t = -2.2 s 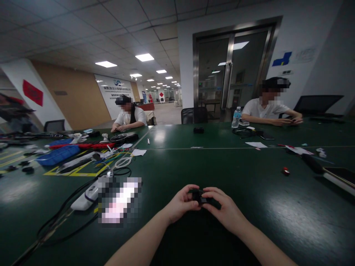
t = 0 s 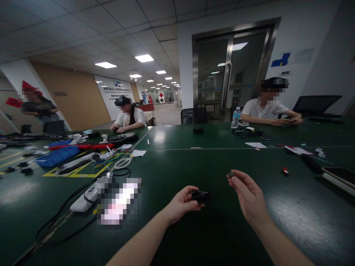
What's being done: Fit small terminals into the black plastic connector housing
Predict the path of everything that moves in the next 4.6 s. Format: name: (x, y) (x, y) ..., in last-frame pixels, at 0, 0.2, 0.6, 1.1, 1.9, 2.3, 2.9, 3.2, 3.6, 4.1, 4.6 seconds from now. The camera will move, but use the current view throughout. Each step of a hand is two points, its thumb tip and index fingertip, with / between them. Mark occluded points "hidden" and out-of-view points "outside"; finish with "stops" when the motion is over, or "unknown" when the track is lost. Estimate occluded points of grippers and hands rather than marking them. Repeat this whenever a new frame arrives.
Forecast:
small terminal piece: (230, 175) (232, 174) (233, 174) (230, 173) (228, 173) (227, 174) (211, 187) (202, 195) hidden hidden hidden
right hand: (233, 177)/(232, 171) (235, 176)/(233, 171) (237, 175)/(235, 170) (232, 176)/(232, 169) (230, 177)/(230, 171) (229, 177)/(230, 171) (212, 192)/(210, 183) (207, 202)/(203, 193) (206, 208)/(200, 201) stops

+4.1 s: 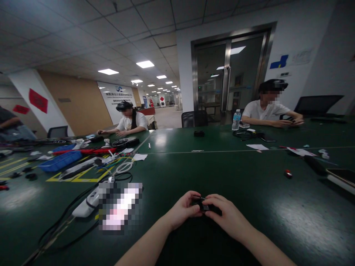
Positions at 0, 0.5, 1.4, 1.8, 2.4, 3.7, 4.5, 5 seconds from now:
left hand: (201, 208)/(200, 197) (198, 213)/(199, 194) (199, 217)/(202, 200) (200, 218)/(202, 199) (201, 220)/(201, 197) (200, 218)/(203, 202) stops

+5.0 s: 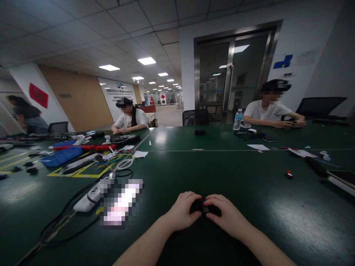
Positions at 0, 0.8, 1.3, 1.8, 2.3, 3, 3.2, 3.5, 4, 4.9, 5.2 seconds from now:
small terminal piece: hidden hidden hidden hidden hidden hidden hidden hidden (207, 198) (228, 179) (231, 178)
right hand: (209, 215)/(204, 207) (208, 216)/(203, 208) (209, 215)/(204, 208) (208, 216)/(203, 206) (209, 216)/(204, 208) (208, 217)/(203, 209) (209, 217)/(204, 209) (208, 216)/(204, 209) (210, 202)/(207, 195) (231, 181)/(230, 175) (235, 179)/(233, 174)

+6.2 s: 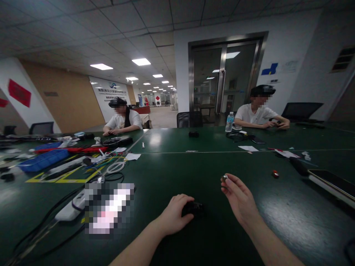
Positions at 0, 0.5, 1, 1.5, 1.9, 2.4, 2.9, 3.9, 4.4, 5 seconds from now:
small terminal piece: (224, 178) (224, 176) (227, 175) (215, 182) (210, 187) (204, 194) (198, 203) hidden hidden hidden
right hand: (227, 180)/(226, 175) (229, 179)/(227, 173) (230, 178)/(229, 171) (216, 188)/(216, 178) (210, 192)/(209, 182) (206, 200)/(203, 191) (203, 208)/(199, 201) (201, 217)/(194, 210) (203, 211)/(197, 204) (201, 217)/(197, 198)

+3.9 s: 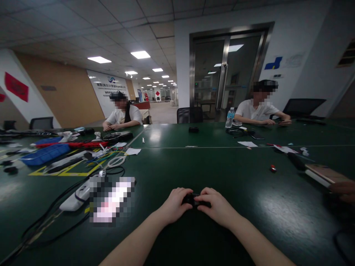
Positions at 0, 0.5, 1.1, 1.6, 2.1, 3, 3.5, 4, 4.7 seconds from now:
black plastic connector housing: (194, 200) (194, 199) (197, 199) (197, 198) (196, 198) (197, 198) (197, 196) (201, 191) (198, 196)
left hand: (191, 207)/(194, 193) (191, 206)/(193, 192) (192, 205)/(196, 192) (192, 203)/(195, 193) (193, 206)/(194, 190) (191, 203)/(196, 191) (192, 206)/(195, 192) (186, 178)/(199, 184) (190, 181)/(205, 186)
right hand: (199, 208)/(193, 202) (201, 202)/(195, 196) (200, 208)/(196, 191) (198, 206)/(196, 193) (199, 206)/(196, 192) (201, 205)/(196, 193) (201, 205)/(197, 192) (206, 198)/(200, 185) (206, 205)/(197, 189)

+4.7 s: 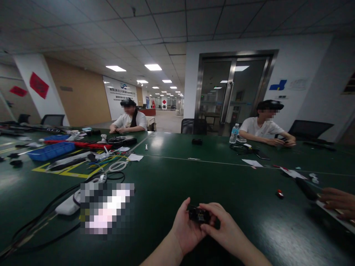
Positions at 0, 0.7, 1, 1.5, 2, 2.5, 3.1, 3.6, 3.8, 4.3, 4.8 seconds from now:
small terminal piece: hidden hidden hidden hidden hidden hidden hidden hidden hidden (206, 208) (212, 201)
left hand: (191, 197)/(207, 205) (191, 199)/(199, 206) (192, 201)/(200, 206) (191, 199)/(199, 205) stops
right hand: (207, 227)/(199, 207) (205, 228)/(197, 216) (204, 227)/(196, 219) (205, 227)/(198, 215) (204, 225)/(198, 217) (205, 226)/(198, 215) (205, 224)/(199, 215) (205, 223)/(200, 213) (205, 220)/(201, 211) (209, 213)/(206, 204) (215, 208)/(211, 197)

